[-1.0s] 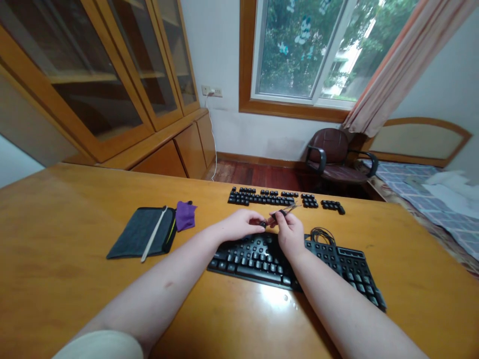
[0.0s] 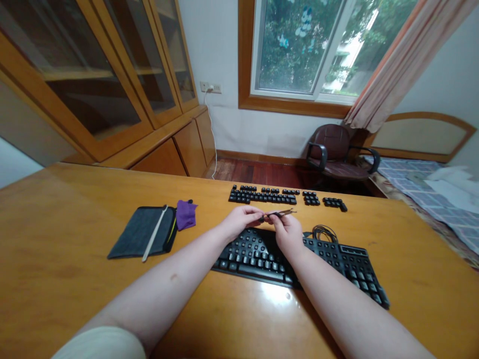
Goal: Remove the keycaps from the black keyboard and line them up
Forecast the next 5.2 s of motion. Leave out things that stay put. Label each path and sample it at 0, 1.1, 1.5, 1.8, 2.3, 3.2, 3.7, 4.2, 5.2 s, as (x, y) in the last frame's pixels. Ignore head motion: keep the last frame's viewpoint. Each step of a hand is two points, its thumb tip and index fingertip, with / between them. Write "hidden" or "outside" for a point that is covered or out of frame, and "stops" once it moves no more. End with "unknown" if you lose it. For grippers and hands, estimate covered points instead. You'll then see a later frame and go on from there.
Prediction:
wire keycap puller: (278, 213) (276, 220) (275, 219) (275, 220) (275, 219) (275, 220) (274, 218) (268, 226) (264, 240)
black keycap: (263, 216) (253, 190) (255, 204) stops
left hand: (265, 215)/(264, 215) (253, 194)/(255, 188) (256, 206)/(258, 204) (255, 206)/(257, 204) (255, 206)/(255, 202) (254, 204)/(254, 200) (250, 200)/(254, 198) (264, 271)/(259, 231) (264, 272)/(261, 233)
right hand: (271, 216)/(265, 217) (269, 222)/(262, 225) (269, 222)/(262, 224) (268, 222)/(262, 225) (269, 223)/(262, 225) (269, 223)/(263, 226) (269, 221)/(265, 217) (261, 229)/(263, 236) (258, 246)/(259, 252)

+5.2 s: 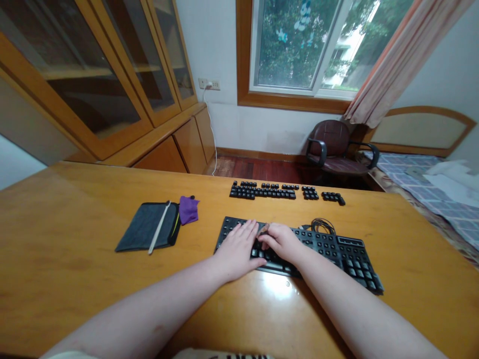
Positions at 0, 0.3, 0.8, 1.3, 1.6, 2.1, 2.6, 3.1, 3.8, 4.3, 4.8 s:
wire keycap puller: (264, 232) (287, 212) stops
black keycap: hidden (271, 231) (271, 227) (269, 224) (269, 225) (270, 220) (263, 208) (258, 198) (259, 204) (257, 199) (257, 199)
right hand: (258, 238)/(259, 244) (281, 213)/(277, 221) (281, 215)/(276, 219) (281, 214)/(275, 220) (280, 213)/(276, 220) (277, 217)/(272, 222) stops

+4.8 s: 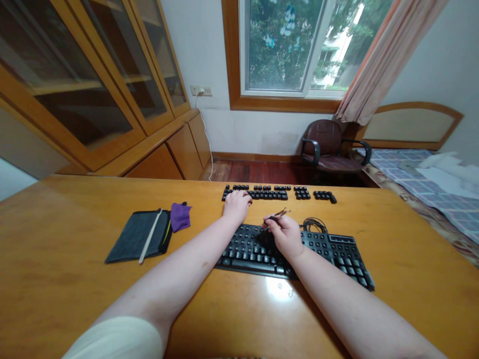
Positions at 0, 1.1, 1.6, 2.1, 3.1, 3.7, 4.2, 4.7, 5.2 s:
wire keycap puller: (275, 216) (261, 225) (254, 234) (252, 242) (277, 215) (274, 216) (273, 217) (271, 219) (270, 221)
left hand: (250, 203)/(252, 203) (261, 266)/(254, 230) (255, 269)/(249, 232) (256, 269)/(252, 232) (257, 269)/(253, 231) (261, 237)/(262, 222) stops
right hand: (267, 221)/(263, 224) (255, 229)/(260, 238) (249, 242)/(250, 246) (248, 254)/(245, 255) (268, 221)/(265, 227) (268, 219)/(265, 227) (267, 219)/(265, 226) (265, 222)/(262, 228) (265, 223)/(261, 228)

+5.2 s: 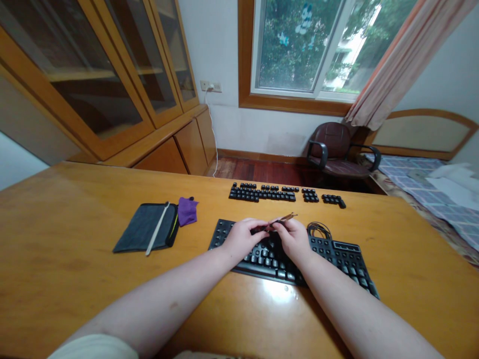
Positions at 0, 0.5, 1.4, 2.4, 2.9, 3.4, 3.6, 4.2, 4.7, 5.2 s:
wire keycap puller: (279, 221) (282, 227) (288, 218) (286, 218) (286, 219) (294, 213) (288, 216) (266, 227) (261, 237) (262, 239)
black keycap: (265, 228) (264, 227) (266, 202) (262, 201) stops
left hand: (268, 234)/(270, 225) (266, 226)/(266, 223) (264, 204)/(270, 197) (261, 203)/(264, 202) (262, 201)/(264, 198) (272, 249)/(268, 219) (270, 272)/(264, 228) stops
right hand: (274, 223)/(269, 228) (273, 230)/(268, 232) (280, 222)/(275, 224) (279, 222)/(274, 225) (278, 222)/(274, 225) (285, 217)/(282, 211) (279, 224)/(277, 223) (263, 230)/(264, 238) (257, 247)/(255, 251) (259, 247)/(257, 252)

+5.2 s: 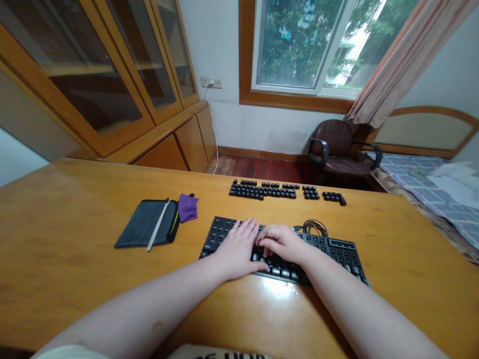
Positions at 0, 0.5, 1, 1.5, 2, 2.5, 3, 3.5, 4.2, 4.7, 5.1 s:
wire keycap puller: (263, 235) (264, 235) (289, 214) (290, 213) (290, 214) (287, 216) (286, 220) (293, 216) stops
black keycap: hidden hidden (270, 232) (270, 227) (269, 224) (268, 222) (266, 215) (262, 198) (269, 203) (266, 199) (266, 198)
left hand: (268, 270)/(261, 226) (268, 270)/(266, 230) (267, 271)/(266, 229) (271, 231)/(271, 220) (271, 230)/(276, 224) (270, 228)/(274, 221) (267, 214)/(267, 212) (263, 204)/(261, 198) (269, 206)/(272, 205) (267, 202)/(269, 199) (268, 201)/(269, 198)
right hand: (259, 243)/(257, 249) (258, 243)/(260, 251) (279, 217)/(275, 224) (280, 215)/(276, 222) (280, 215)/(276, 219) (279, 217)/(274, 222) (276, 222)/(273, 224) (283, 217)/(278, 221) stops

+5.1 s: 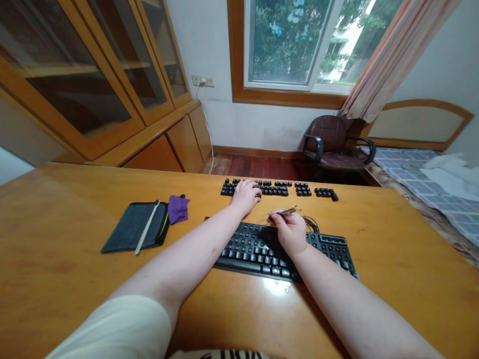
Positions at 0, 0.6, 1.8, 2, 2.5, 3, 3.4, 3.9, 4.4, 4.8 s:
wire keycap puller: (283, 213) (283, 213) (257, 226) (256, 228) (254, 242) (253, 237) (253, 239) (276, 211) stops
black keyboard: (275, 249) (275, 249) (266, 252) stops
left hand: (260, 199)/(261, 197) (260, 199)/(260, 196) (255, 274)/(251, 230) (256, 275)/(252, 231) unknown
right hand: (273, 215)/(268, 217) (273, 215)/(268, 217) (252, 232)/(254, 238) (251, 233)/(255, 240) (250, 258)/(247, 256) (251, 246)/(250, 250) (252, 246)/(250, 249) (269, 215)/(267, 221) stops

